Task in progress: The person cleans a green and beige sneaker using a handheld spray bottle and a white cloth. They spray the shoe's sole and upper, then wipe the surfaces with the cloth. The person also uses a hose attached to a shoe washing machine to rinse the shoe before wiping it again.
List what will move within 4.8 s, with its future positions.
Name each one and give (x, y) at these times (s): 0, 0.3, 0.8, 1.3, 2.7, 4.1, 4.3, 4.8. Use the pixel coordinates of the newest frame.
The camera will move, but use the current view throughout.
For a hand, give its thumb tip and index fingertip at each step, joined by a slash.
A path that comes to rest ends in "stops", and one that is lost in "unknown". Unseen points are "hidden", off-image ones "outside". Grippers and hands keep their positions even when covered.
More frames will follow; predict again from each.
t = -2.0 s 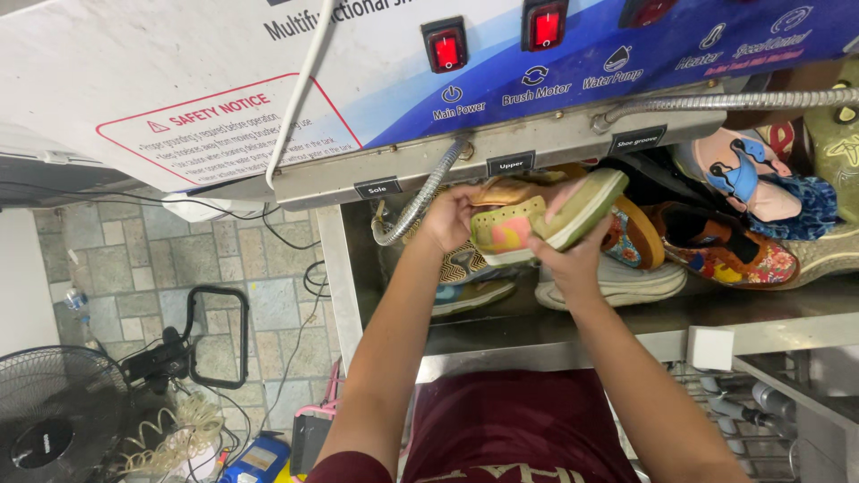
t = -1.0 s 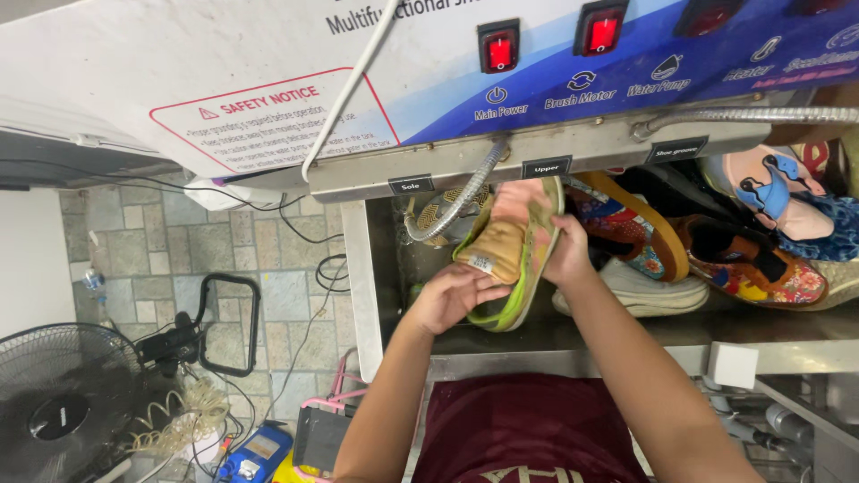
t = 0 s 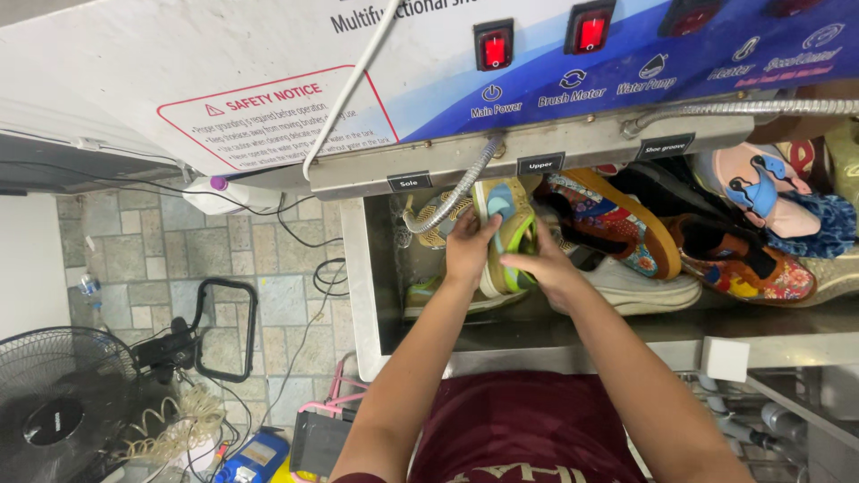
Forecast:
green and beige sneaker with blue swoosh: (505, 237) (491, 212) (492, 207) (510, 236) (517, 250) (525, 299) (599, 313) outside
left hand: (497, 217)/(488, 203) (455, 187)/(487, 187) (449, 186)/(481, 178) (479, 240)/(482, 204) (502, 214)/(507, 206) (466, 242)/(511, 236) (545, 266)/(580, 266) (647, 397)/(645, 389)
right hand: (505, 261)/(519, 212) (505, 210)/(508, 175) (503, 221)/(499, 201) (522, 290)/(514, 261) (519, 208)/(511, 189) (571, 353)/(579, 334) (667, 406)/(690, 368) outside

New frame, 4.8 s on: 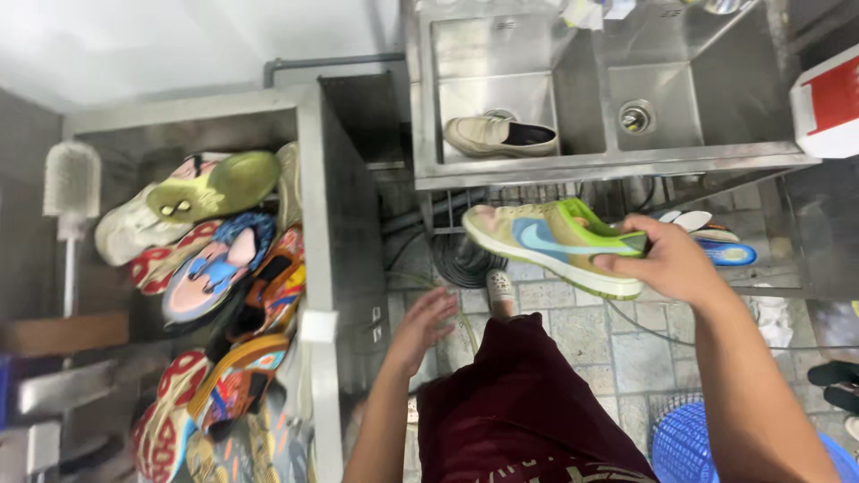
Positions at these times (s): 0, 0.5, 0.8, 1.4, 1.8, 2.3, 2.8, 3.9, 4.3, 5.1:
green and beige sneaker with blue swoosh: (557, 247) (684, 179) (718, 159) hidden hidden hidden hidden hidden hidden hidden
green and beige sneaker with blue swoosh: outside outside outside outside outside (164, 478) outside outside outside outside
white thick-soled sneaker: (298, 382) (298, 382) (298, 382) (298, 382) (298, 382) (331, 267) (318, 280) (331, 269) stops
left hand: (437, 305)/(444, 292) (443, 295)/(444, 293) (434, 298)/(435, 294) (392, 315)/(402, 300) (286, 394)/(263, 394) (294, 428)/(255, 407) (240, 475)/(209, 478) (174, 450)/(165, 449) (112, 404)/(134, 364) (75, 383)/(93, 350)
right hand: (600, 267)/(618, 252) (697, 206)/(709, 207) (717, 180)/(759, 166) (510, 243)/(510, 239) (320, 308)/(314, 299) (318, 306)/(309, 292) (318, 271)/(305, 258) (208, 441)/(184, 370) (195, 421)/(196, 371) (143, 425)/(125, 393)

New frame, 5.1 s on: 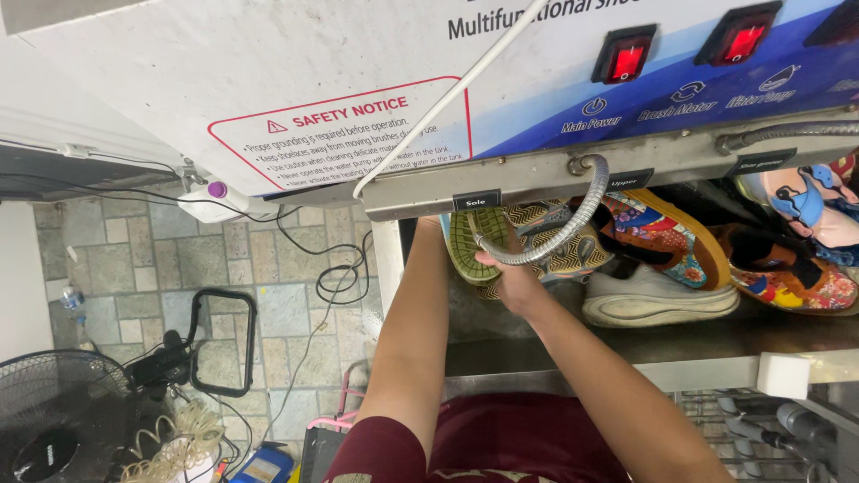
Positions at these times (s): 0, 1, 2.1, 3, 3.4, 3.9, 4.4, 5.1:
green and beige sneaker with blue swoosh: (476, 241) (499, 249) (479, 231) (515, 260) (555, 286) (512, 298) (517, 255) (532, 231)
left hand: (420, 158)/(447, 150) (438, 177)/(462, 171) (442, 190)/(465, 190) (455, 196)/(483, 189) (468, 243)/(495, 228) (469, 240)/(479, 222) (449, 248)/(446, 219) (434, 169)/(451, 155)
right hand: (481, 256)/(480, 216) (528, 287)/(521, 235) (492, 211)/(494, 192) (548, 333)/(543, 265) (647, 340)/(629, 284) (546, 318)/(545, 283) (596, 258)/(571, 248) (579, 202)/(567, 193)

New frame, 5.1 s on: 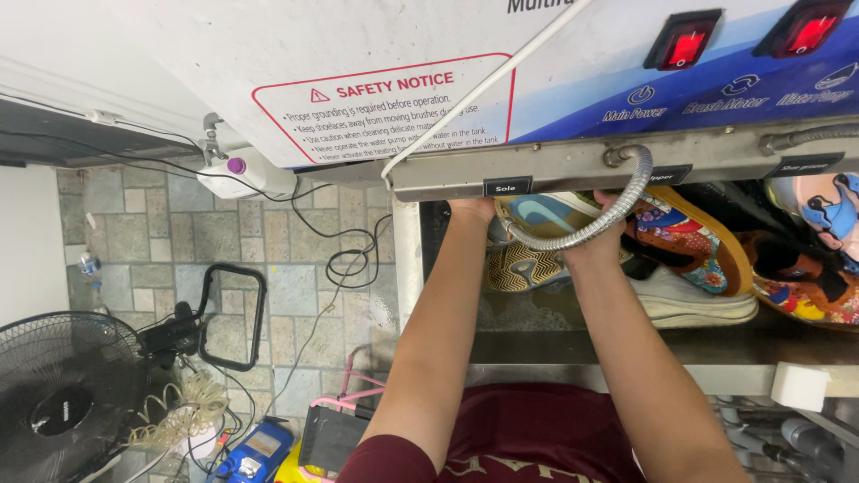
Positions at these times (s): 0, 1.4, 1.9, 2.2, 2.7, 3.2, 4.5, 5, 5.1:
green and beige sneaker with blue swoosh: (548, 217) (532, 220) (534, 220) (532, 222) (537, 234) (512, 233) (531, 224) stops
left hand: (452, 150)/(471, 137) (421, 153)/(454, 135) (425, 155)/(459, 140) (424, 170)/(461, 150) (426, 209)/(462, 188) (421, 244)/(438, 225) (422, 182)/(451, 161) stops
right hand: (598, 191)/(586, 182) (580, 182)/(564, 184) (581, 196)/(561, 189) (587, 212)/(565, 205) (609, 236)/(587, 214) (585, 219)/(559, 209) (599, 215)/(572, 206) (589, 210)/(566, 200) (590, 209)/(568, 199)

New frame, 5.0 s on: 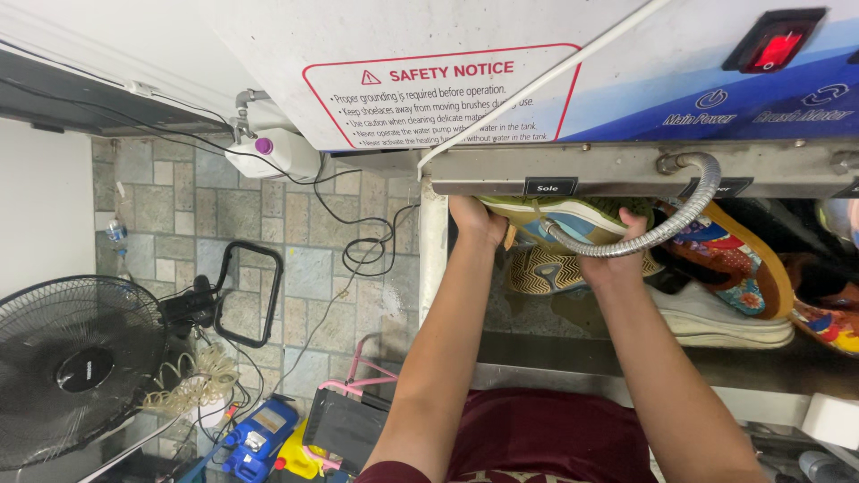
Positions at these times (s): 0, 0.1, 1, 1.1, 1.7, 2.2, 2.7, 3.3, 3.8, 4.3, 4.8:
green and beige sneaker with blue swoosh: (561, 221) (563, 220) (575, 226) (581, 230) (557, 279) (543, 273) (505, 262) (484, 224) (479, 229) (478, 225) (461, 225)
left hand: (456, 169)/(481, 156) (454, 170)/(481, 153) (467, 187)/(491, 168) (474, 202)/(502, 188) (482, 266)/(486, 249) (442, 243)/(453, 231) (456, 286)/(459, 276) (433, 213)/(452, 212) (433, 226)/(445, 214) (440, 227)/(449, 212) (422, 237)/(432, 224)
right hand: (625, 211)/(600, 199) (626, 210)/(602, 198) (648, 222)/(617, 198) (662, 243)/(632, 211) (660, 269)/(635, 247) (653, 265)/(598, 239) (576, 193)/(538, 193) (563, 168)/(530, 164) (558, 161)/(519, 150) (550, 145)/(510, 139) (527, 144)/(488, 145)

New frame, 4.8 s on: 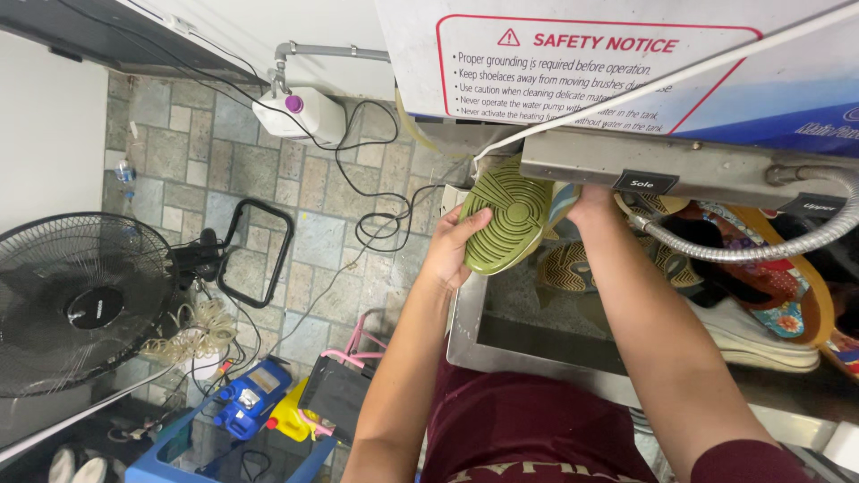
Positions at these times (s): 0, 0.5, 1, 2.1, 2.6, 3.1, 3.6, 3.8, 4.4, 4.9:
green and beige sneaker with blue swoosh: (521, 212) (503, 225) (512, 229) (531, 237) (507, 229) (514, 235) (544, 203) (541, 209) (545, 208) (555, 228)
left hand: (485, 218)/(494, 207) (465, 244)/(473, 227) (469, 251)/(478, 233) (490, 263)/(498, 244) (473, 255)/(479, 235) (446, 230)/(443, 209) (465, 168)/(475, 174) (465, 166)/(473, 170) (464, 167)/(470, 165) (462, 194)/(467, 188)
right hand: (600, 137)/(557, 133) (582, 149)/(550, 142) (590, 159)/(562, 151) (601, 160)/(570, 153) (579, 150)/(543, 145) (617, 227)/(583, 209) (591, 213)/(605, 185) (587, 209)/(594, 186) (591, 210)/(606, 182) (594, 268)/(626, 202)

